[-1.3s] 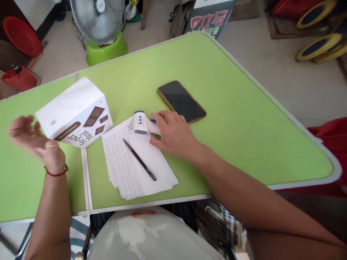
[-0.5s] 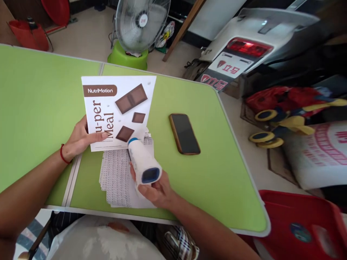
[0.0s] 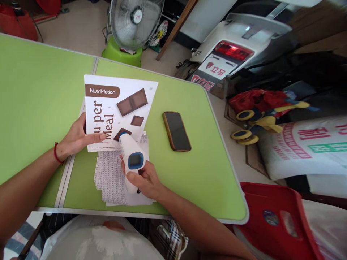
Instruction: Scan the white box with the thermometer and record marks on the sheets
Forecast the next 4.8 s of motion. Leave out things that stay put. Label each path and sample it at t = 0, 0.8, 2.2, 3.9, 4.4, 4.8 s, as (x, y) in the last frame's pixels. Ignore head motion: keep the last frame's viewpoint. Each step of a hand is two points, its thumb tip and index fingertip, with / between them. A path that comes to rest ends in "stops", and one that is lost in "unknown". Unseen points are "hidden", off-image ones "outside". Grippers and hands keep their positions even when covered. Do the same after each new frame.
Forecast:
white NutriMotion box: (118, 113) (119, 113) (117, 113) (93, 88) stops
white and blue infrared thermometer: (131, 157) (132, 157) (136, 155) (152, 143) stops
black pen: (138, 191) (138, 191) (138, 191) (132, 166) (133, 168) (135, 167)
left hand: (108, 137)/(103, 121) (110, 138)/(105, 121) (107, 138)/(103, 121) (100, 134)/(81, 106) (112, 167)/(117, 140) (113, 179)/(114, 135)
right hand: (126, 174)/(123, 168) (126, 175)/(122, 170) (130, 171)/(128, 165) (125, 160)/(125, 154) (129, 161)/(121, 157) (132, 161)/(132, 154)

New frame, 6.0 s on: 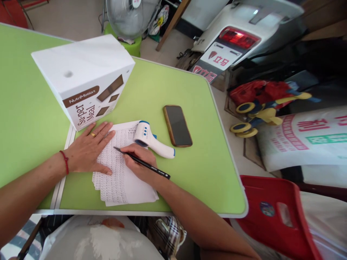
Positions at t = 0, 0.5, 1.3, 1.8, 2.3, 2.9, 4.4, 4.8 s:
black pen: (142, 162) (143, 163) (144, 162) (142, 164) (143, 163) (144, 163) (134, 164) (126, 161)
right hand: (126, 154)/(120, 153) (126, 155)/(120, 154) (129, 154)/(123, 154) (127, 156)/(120, 155) (128, 156)/(121, 155) (128, 155)/(122, 154) (129, 153)/(119, 149) (138, 153)/(126, 147)

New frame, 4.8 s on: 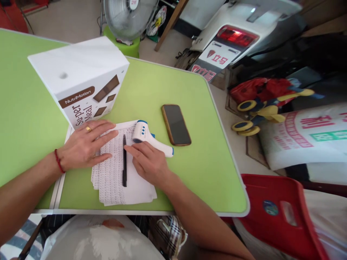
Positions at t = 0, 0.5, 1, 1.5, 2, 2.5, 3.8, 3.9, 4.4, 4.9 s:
white NutriMotion box: (82, 82) (81, 83) (79, 83) (107, 108) (111, 111) (111, 111) (111, 110) (111, 110) (106, 104) (80, 82)
white and blue infrared thermometer: (149, 138) (147, 138) (156, 140) (139, 157) (130, 155) (130, 154) (131, 154) (131, 154) (132, 152) (145, 135)
right hand: (137, 153)/(124, 146) (148, 146)/(148, 130) (145, 151)/(154, 135) (128, 179)/(129, 168) (124, 176)/(122, 167) (124, 176)/(120, 167) (126, 177)/(121, 169) (126, 176)/(121, 170) (128, 172)/(125, 163) (142, 142)/(147, 131)

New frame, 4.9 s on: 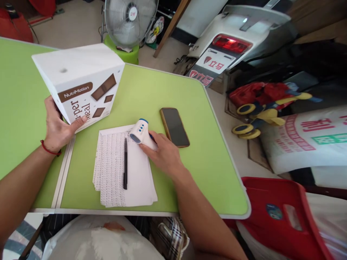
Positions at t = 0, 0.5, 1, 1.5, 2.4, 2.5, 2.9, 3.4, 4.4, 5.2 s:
black pen: (125, 164) (125, 164) (134, 163) (145, 164) (139, 165) (140, 165) (141, 164) (142, 164) (144, 163) (141, 167)
left hand: (91, 122)/(64, 98) (86, 121)/(40, 84) (116, 169)/(121, 129) (116, 170)/(115, 131) (116, 168)/(115, 132) stops
right hand: (142, 144)/(146, 133) (129, 154)/(129, 144) (133, 154)/(121, 149) (132, 157)/(125, 154) (125, 154)/(115, 153) (125, 155)/(116, 155) (126, 155)/(117, 154) (128, 155)/(118, 153) (130, 154)/(121, 152) (127, 157)/(116, 157)

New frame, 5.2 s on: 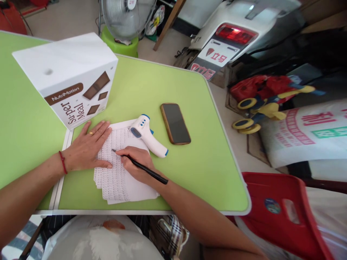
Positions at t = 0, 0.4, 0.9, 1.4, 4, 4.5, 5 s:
white NutriMotion box: (70, 79) (70, 79) (70, 79) (70, 79) (72, 81) (90, 100) (104, 114)
white and blue infrared thermometer: (147, 134) (147, 134) (147, 134) (147, 134) (145, 132) (153, 158) (128, 160)
black pen: (140, 166) (141, 165) (142, 165) (144, 165) (129, 159) stops
left hand: (114, 167)/(111, 129) (114, 166)/(111, 129) (114, 167)/(111, 129) (113, 167)/(111, 129) (88, 117)/(53, 84) (89, 123)/(78, 107) (97, 129)/(87, 115)
right hand: (126, 156)/(115, 156) (125, 156)/(115, 155) (127, 157)/(117, 157) (128, 156)/(119, 156) (142, 140)/(148, 128) (139, 178)/(132, 165) (126, 185)/(122, 178)

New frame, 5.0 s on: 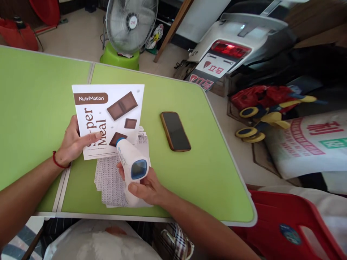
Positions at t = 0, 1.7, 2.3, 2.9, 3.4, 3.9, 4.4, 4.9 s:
white NutriMotion box: (108, 120) (112, 121) (100, 110) (74, 90) stops
white and blue infrared thermometer: (131, 163) (127, 161) (139, 153) (147, 140) stops
black pen: (131, 163) (131, 163) (131, 163) (131, 163) (133, 169) (136, 156) (145, 169) (139, 169)
left hand: (102, 134)/(93, 121) (104, 137)/(94, 121) (96, 130)/(82, 110) (87, 119)/(52, 100) (92, 133)/(40, 102) (107, 155)/(112, 144) (114, 165)/(115, 144) (113, 164)/(114, 144)
right hand: (129, 186)/(124, 181) (123, 182)/(121, 179) (132, 170)/(131, 164) (144, 148)/(149, 140) (126, 161)/(126, 150) (136, 157)/(132, 148) (126, 158)/(122, 157) (123, 159)/(117, 157)

